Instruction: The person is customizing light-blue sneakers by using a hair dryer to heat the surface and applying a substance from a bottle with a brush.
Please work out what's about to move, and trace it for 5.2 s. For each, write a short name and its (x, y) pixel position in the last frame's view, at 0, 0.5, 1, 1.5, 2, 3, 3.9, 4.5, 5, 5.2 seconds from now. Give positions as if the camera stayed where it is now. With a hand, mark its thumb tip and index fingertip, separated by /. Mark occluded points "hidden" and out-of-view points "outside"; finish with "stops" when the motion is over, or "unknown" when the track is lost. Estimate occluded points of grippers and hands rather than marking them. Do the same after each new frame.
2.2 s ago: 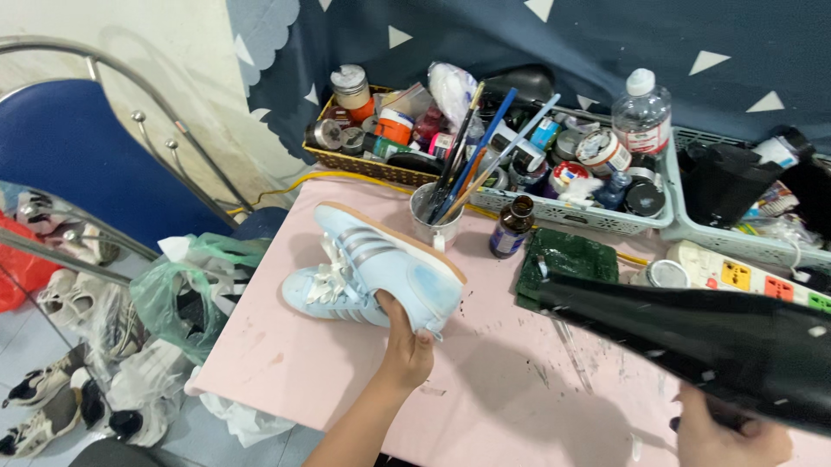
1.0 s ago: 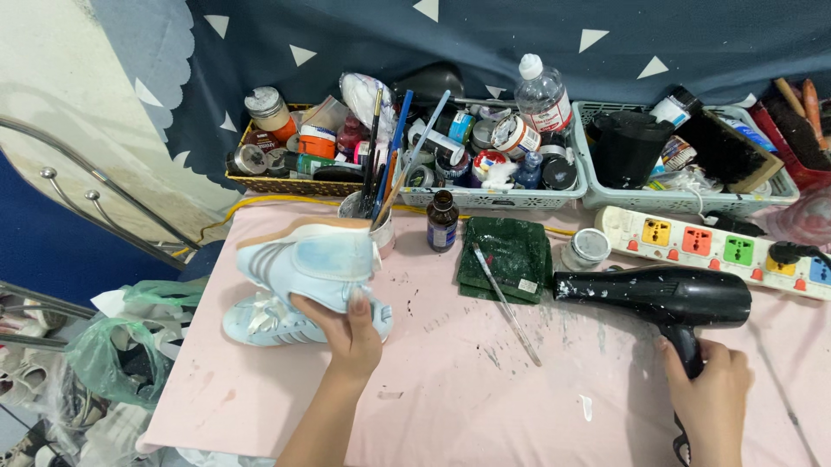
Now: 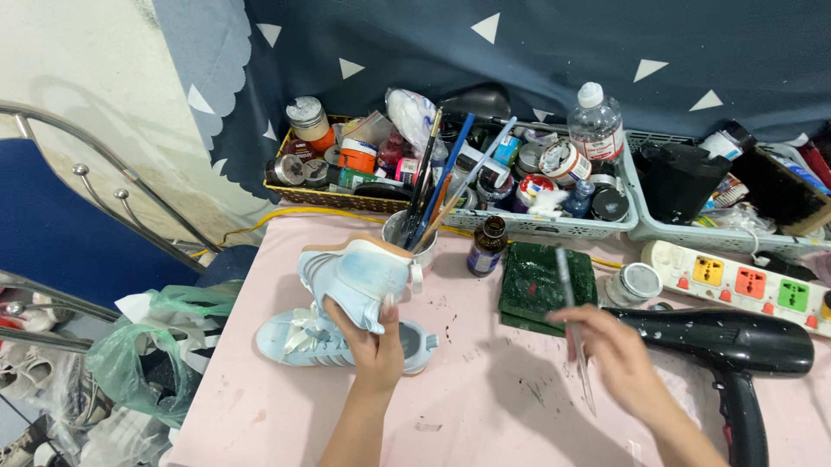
clear-handled paintbrush: (575, 331) (651, 218) (519, 195) (506, 200) (578, 185) (555, 273) (505, 364) (505, 369) (507, 366) (501, 376)
left hand: (390, 307)/(347, 282) (369, 309)/(342, 279) (369, 312)/(356, 279) (375, 312)/(366, 279) (381, 312)/(371, 281) (379, 304)/(383, 280) stops
right hand: (579, 338)/(557, 314) (586, 223)/(586, 210) (507, 209)/(518, 197) (495, 215)/(508, 209) (566, 184)/(573, 183) (596, 277)/(594, 265) (517, 357)/(518, 347) (505, 349)/(503, 341) (514, 355)/(515, 345) (509, 360)/(505, 354)

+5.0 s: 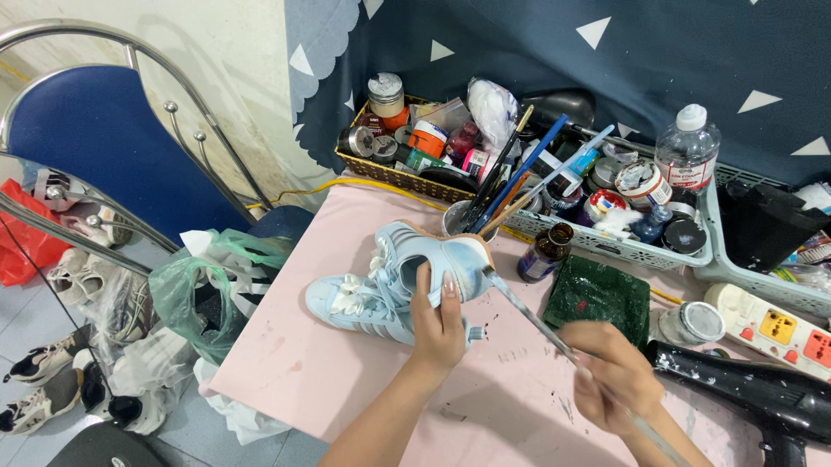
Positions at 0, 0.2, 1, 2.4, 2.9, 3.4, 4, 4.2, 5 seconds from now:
clear-handled paintbrush: (587, 372) (574, 381) (569, 377) (599, 354) (618, 355) (588, 381) (598, 367) (594, 348) (608, 366)
right hand: (576, 366)/(583, 356) (567, 370)/(566, 363) (566, 376)/(561, 366) (602, 338)/(608, 339) (612, 338)/(613, 337) (576, 359)/(584, 358) (606, 360)/(609, 353) (598, 340)/(599, 338) (608, 360)/(606, 355)

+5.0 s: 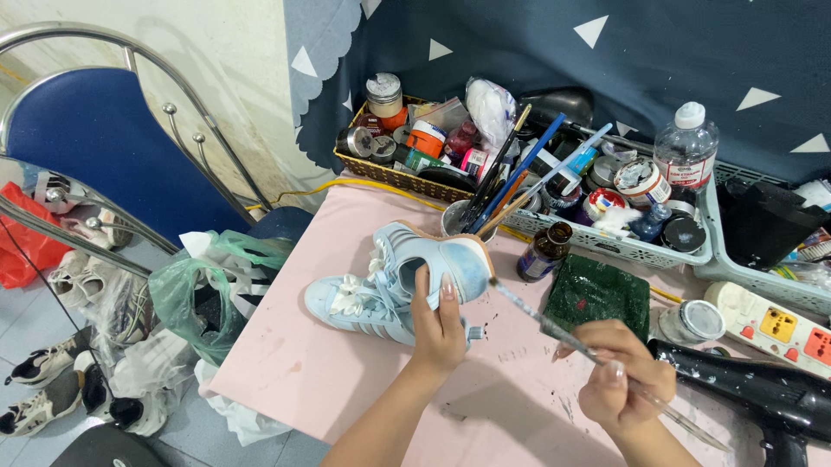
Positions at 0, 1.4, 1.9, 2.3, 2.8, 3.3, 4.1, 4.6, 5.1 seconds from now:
light-blue sneaker: (434, 263) (437, 265) (420, 259) (410, 250) (410, 244) (416, 238) (420, 233) (421, 235) (428, 237)
clear-handled paintbrush: (608, 365) (582, 387) (627, 379) (577, 396) (580, 397) (597, 390) (611, 385) (610, 380) (657, 310)
left hand: (447, 287)/(448, 266) (440, 283)/(451, 269) (428, 276)/(433, 254) (429, 281)/(422, 249) (439, 284)/(434, 252) (446, 286)/(440, 253) (446, 284)/(444, 251) (447, 288)/(447, 256) (450, 297)/(455, 270)
right hand: (608, 359)/(605, 354) (597, 394)/(594, 383) (643, 370)/(647, 366) (573, 382)/(579, 377) (584, 390)/(588, 384) (598, 387)/(599, 379) (605, 376)/(604, 368) (606, 379)/(607, 370) (664, 346)/(665, 343)

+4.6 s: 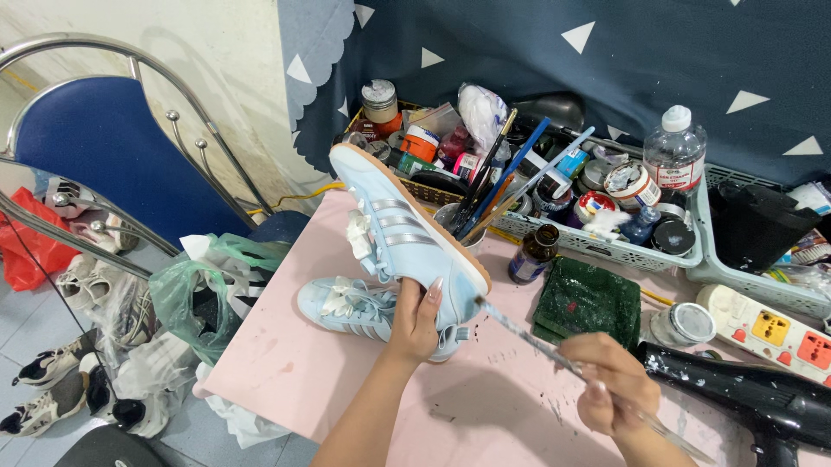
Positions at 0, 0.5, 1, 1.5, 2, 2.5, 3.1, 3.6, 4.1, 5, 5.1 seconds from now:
light-blue sneaker: (409, 236) (417, 238) (457, 252) (452, 313) (468, 327) (469, 323) (461, 325) (459, 325) (446, 325) (439, 327) (438, 327)
black hair dryer: (760, 398) (760, 398) (760, 398) (774, 403) outside (807, 391) (778, 382) (780, 385) (791, 397) (817, 419) (816, 416)
clear-handled paintbrush: (591, 379) (644, 312) (607, 301) stops
left hand: (434, 288)/(436, 257) (438, 297)/(444, 271) (496, 332)/(494, 301) (544, 364)/(543, 334) (565, 381)/(563, 360) (563, 378)/(561, 363) (554, 377)/(554, 357) (549, 378)/(550, 362) (530, 373)/(527, 353) (536, 383)/(532, 360) (537, 384)/(536, 369)
right hand: (589, 379)/(589, 369) (649, 347)/(651, 343) (693, 395)/(740, 384) (750, 457)/(764, 466) outside/(815, 438) (753, 460)/(785, 431) (727, 447)/(759, 418) (727, 447)/(760, 419) (737, 453)/(779, 422) (767, 466)/(809, 440) (766, 463)/(808, 435)

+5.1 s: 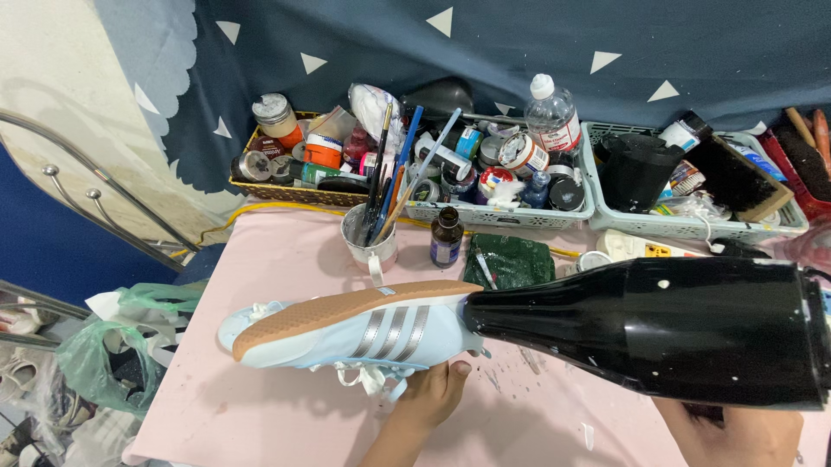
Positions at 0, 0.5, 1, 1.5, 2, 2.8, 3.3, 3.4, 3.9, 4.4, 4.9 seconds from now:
light-blue sneaker: (364, 331) (364, 332) (369, 328) (373, 327) (368, 331) (345, 319) (329, 310) (322, 311) (300, 296) (334, 286) (534, 282)
black hair dryer: (686, 331) (683, 323) (656, 294) (617, 289) (633, 305) (632, 294) (669, 317) (674, 309) (667, 328) (660, 334) (660, 334)
left hand: (465, 362)/(466, 348) (451, 377)/(448, 335) (426, 393)/(413, 319) (402, 391)/(392, 323) (346, 404)/(359, 325) (386, 378)/(382, 313) (435, 363)/(412, 318) (433, 355)/(419, 325) (417, 336)/(404, 311) (452, 352)/(443, 318) (525, 368)/(511, 355)
right hand: (654, 383)/(679, 349) (665, 381)/(689, 349) (620, 360)/(644, 335) (592, 360)/(608, 334) (600, 371)/(615, 344) (597, 360)/(617, 332) (639, 362)/(663, 343) (649, 360)/(673, 346) (644, 381)/(666, 374) (663, 393)/(729, 383) (563, 310)/(518, 295)

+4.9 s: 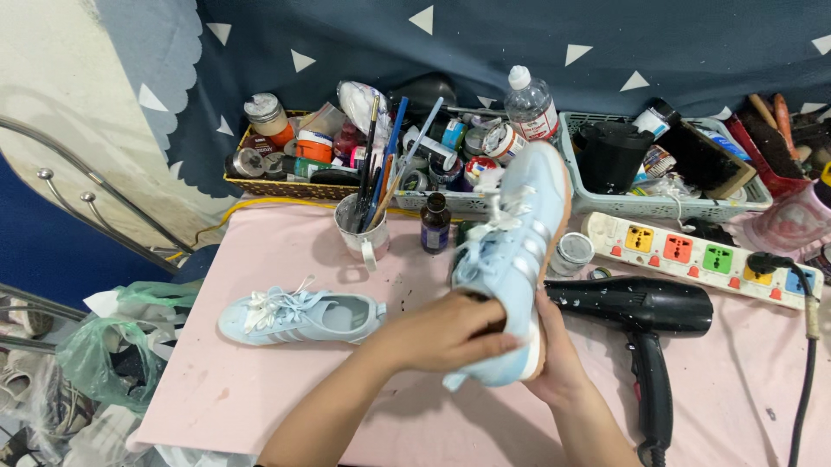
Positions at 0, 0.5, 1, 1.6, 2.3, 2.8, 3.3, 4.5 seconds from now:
light-blue sneaker: (517, 266) (521, 263) (526, 270) (530, 269) (506, 272) (466, 297) (454, 308) (493, 343)
light-blue sneaker: (301, 318) (301, 318) (301, 318) (301, 318) (270, 326) (327, 360) (340, 364) (234, 326)
left hand: (510, 344)/(497, 334) (503, 312)/(496, 270) (547, 354)/(508, 274) (503, 309)/(503, 274) (347, 321)/(333, 329) (365, 326)/(363, 338) (359, 321)/(369, 328) (303, 295)/(294, 295)
right hand: (546, 292)/(504, 281) (546, 272)/(505, 260) (555, 288)/(521, 268) (541, 287)/(507, 274) (518, 285)/(481, 280) (486, 305)/(447, 305) (471, 315)/(430, 317) (508, 336)/(455, 359)

